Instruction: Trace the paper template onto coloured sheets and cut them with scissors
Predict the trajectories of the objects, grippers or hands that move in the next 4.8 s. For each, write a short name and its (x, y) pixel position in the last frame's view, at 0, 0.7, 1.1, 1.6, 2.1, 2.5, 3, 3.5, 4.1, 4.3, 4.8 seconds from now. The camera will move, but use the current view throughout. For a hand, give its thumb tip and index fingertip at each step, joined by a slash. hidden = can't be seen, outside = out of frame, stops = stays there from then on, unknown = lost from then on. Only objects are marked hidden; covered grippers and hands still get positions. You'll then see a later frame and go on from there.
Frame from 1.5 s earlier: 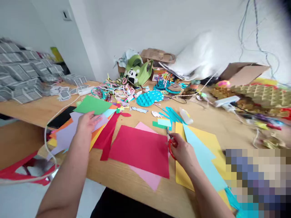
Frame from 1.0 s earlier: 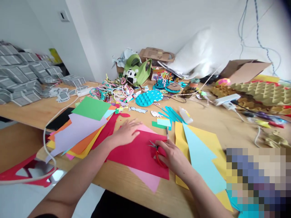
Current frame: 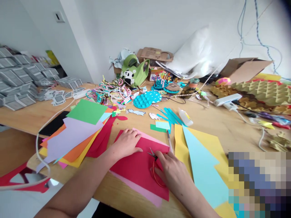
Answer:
pink paper sheet: (145, 193) (142, 190) (139, 189) stops
left hand: (142, 151)/(142, 137) (140, 150)/(139, 138) (134, 135)/(134, 130) (119, 114)/(120, 115) (130, 112)/(131, 110) (135, 111)/(136, 108) (141, 113)/(141, 113) (134, 110)/(135, 110) (144, 122)/(152, 118) (154, 132)/(163, 130) (138, 114)/(136, 113)
right hand: (160, 164)/(157, 158) (159, 160)/(155, 152) (160, 159)/(156, 152) (161, 161)/(156, 155) (160, 161)/(157, 157) stops

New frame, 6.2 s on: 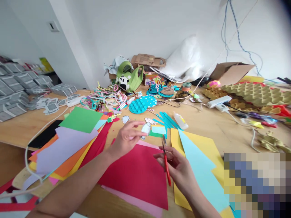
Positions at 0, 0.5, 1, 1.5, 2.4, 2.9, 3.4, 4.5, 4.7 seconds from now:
red-handled scissors: (166, 162) (170, 154) (166, 156) (166, 155) (175, 151) (172, 150) (165, 155) (178, 145) (178, 146)
pale blue paper figure template: (145, 130) hidden (158, 152) (155, 148) (167, 152) (163, 151) (161, 151) (164, 154) (164, 154)
left hand: (140, 134)/(147, 135) (156, 158)/(164, 147) (150, 149)/(149, 139) (150, 156)/(156, 152) (154, 161)/(157, 157) (153, 164)/(154, 160) (147, 156)/(148, 147) (148, 161)/(156, 159) (148, 161)/(156, 158)
right hand: (158, 158)/(159, 150) (162, 153)/(164, 144) (159, 155)/(159, 146) (160, 153)/(160, 147) (172, 147)/(171, 141) (172, 151)/(168, 143) (167, 156)/(158, 151) (175, 148)/(173, 139) (176, 147)/(174, 138)

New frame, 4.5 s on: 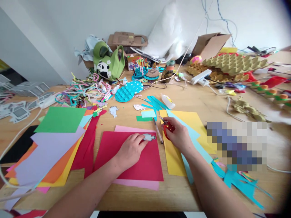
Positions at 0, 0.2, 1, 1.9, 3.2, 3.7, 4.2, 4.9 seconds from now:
red-handled scissors: (167, 125) (167, 126) (164, 133) (165, 134) (160, 135) stops
clear pen with black tip: (158, 131) (158, 131) (158, 131) (158, 131) (168, 118) (171, 122) (168, 123) (168, 125)
right hand: (165, 128)/(162, 120) (165, 127)/(163, 119) (163, 133)/(163, 126) (170, 133)/(171, 135) (164, 120)/(165, 117) (168, 118)/(168, 121) (164, 121)/(160, 123) (160, 123)/(161, 124)

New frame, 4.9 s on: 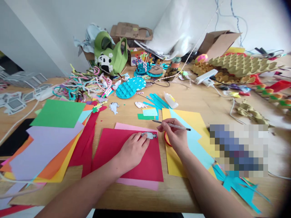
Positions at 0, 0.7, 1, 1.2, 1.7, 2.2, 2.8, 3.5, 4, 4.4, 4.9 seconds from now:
clear pen with black tip: (172, 125) (169, 124) (169, 124) (170, 122) (155, 122) (151, 124) (151, 124) (152, 123) (154, 122) stops
left hand: (143, 146)/(151, 139) (155, 147)/(153, 143) (157, 149)/(153, 137) (157, 150)/(152, 138) stops
right hand: (163, 123)/(164, 124) (160, 122)/(161, 126) (160, 123)/(161, 125) (162, 120)/(162, 124) (148, 120)/(150, 126) (145, 124)/(147, 130) (145, 125)/(147, 131) (146, 124)/(148, 129) (149, 123)/(151, 128) stops

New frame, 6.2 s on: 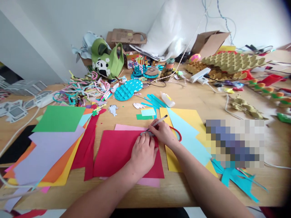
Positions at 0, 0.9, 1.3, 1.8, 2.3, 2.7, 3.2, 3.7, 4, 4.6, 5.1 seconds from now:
clear pen with black tip: (157, 122) (160, 122) (160, 122) (161, 122) (161, 122) (162, 122) (161, 122) (163, 122) (157, 122) (149, 122) (148, 121)
right hand: (150, 126)/(151, 129) (154, 126)/(155, 129) (154, 126)/(156, 129) (155, 126)/(157, 129) (155, 127)/(157, 129) (156, 126)/(158, 129) (156, 127)/(158, 130) (156, 127)/(158, 130) (148, 127)/(151, 131) (143, 126)/(144, 130) (143, 127)/(144, 131)

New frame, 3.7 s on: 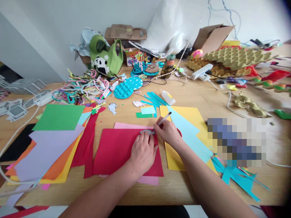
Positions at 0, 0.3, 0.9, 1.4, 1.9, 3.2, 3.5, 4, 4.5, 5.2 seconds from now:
clear pen with black tip: (162, 121) (157, 120) (149, 120) (148, 120) (147, 120) (146, 122) (146, 122) (145, 122) (165, 113) (160, 140)
left hand: (156, 145)/(152, 135) (157, 146)/(151, 136) (156, 147)/(151, 139) (157, 147)/(151, 138) (156, 148)/(151, 139) (155, 148)/(152, 141) (155, 149)/(152, 142) (155, 149)/(152, 141) (151, 144)/(151, 133) (145, 135)/(152, 123)
right hand: (156, 125)/(157, 128) (148, 125)/(150, 129) (142, 124)/(144, 129) (142, 125)/(144, 129) (141, 126)/(142, 129) (140, 127)/(141, 130) (140, 127)/(142, 131) (140, 128)/(143, 132) (150, 116)/(153, 116) (150, 142)/(150, 143)

